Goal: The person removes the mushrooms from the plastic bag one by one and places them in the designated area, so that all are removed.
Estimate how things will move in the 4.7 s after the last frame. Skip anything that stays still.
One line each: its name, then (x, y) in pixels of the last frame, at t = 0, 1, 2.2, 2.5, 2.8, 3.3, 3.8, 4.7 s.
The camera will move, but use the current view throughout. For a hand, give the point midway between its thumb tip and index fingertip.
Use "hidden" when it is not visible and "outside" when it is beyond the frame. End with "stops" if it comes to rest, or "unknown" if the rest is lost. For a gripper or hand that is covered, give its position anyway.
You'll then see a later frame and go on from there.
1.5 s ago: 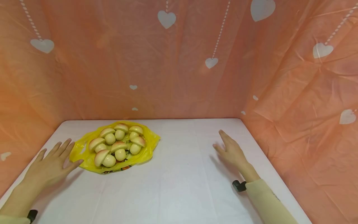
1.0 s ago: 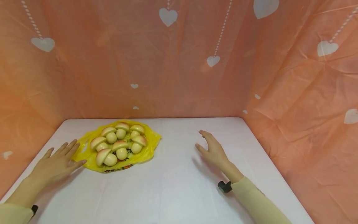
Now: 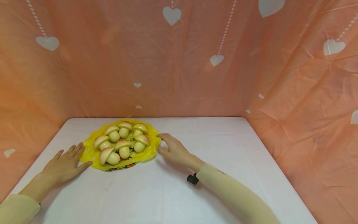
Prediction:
toy mushroom: (141, 143) (140, 143) (140, 139) (141, 137) (142, 134) (149, 126) (160, 123) (170, 126)
right hand: (155, 143) (138, 141) (136, 139) (137, 137) (139, 134) (147, 128) (158, 126) (168, 126)

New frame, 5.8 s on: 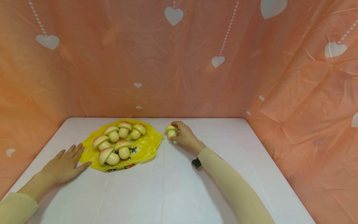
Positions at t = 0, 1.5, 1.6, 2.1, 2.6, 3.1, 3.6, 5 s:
toy mushroom: (138, 131) (138, 131) (138, 131) (138, 131) (137, 131) (137, 131) (137, 130) (140, 121)
right hand: (168, 132) (156, 124) (154, 123) (141, 125) (137, 128) (135, 129) (134, 128) (135, 121)

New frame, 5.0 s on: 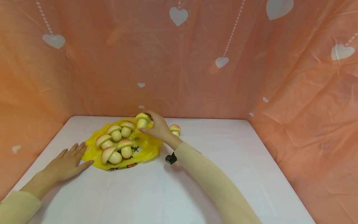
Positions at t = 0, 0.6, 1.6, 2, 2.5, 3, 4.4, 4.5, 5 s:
toy mushroom: (143, 121) (157, 116) (191, 123) (191, 128) (189, 131) stops
right hand: (138, 120) (154, 117) (188, 123) (188, 128) (186, 131) (185, 132) (155, 123) (149, 125) (128, 138)

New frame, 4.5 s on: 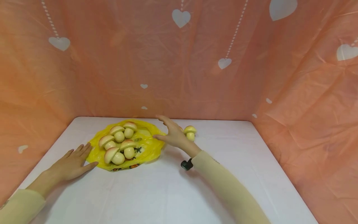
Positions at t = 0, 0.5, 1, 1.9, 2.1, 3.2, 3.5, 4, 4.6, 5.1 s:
toy mushroom: (129, 149) (129, 149) (128, 149) (128, 148) (128, 147) (139, 138) (148, 133) (168, 126) (193, 124) (205, 129)
right hand: (152, 126) (131, 139) (124, 148) (124, 148) (125, 148) (137, 138) (146, 133) (166, 127) (191, 125) (202, 128)

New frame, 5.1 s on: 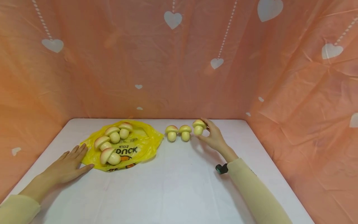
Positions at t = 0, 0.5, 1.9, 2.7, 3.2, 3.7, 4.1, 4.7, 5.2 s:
right hand: (197, 127) (199, 129) (198, 133) (176, 129) (147, 135) (128, 143) (116, 151) (108, 158) (107, 158)

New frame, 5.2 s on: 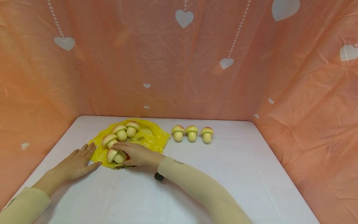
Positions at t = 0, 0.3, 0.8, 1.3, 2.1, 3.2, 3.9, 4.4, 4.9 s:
toy mushroom: (116, 156) (116, 156) (116, 155) (125, 148) (139, 139) (172, 127) (196, 126) (211, 126) (221, 128)
right hand: (114, 156) (114, 156) (114, 155) (123, 148) (139, 140) (172, 129) (196, 128) (211, 128) (221, 129)

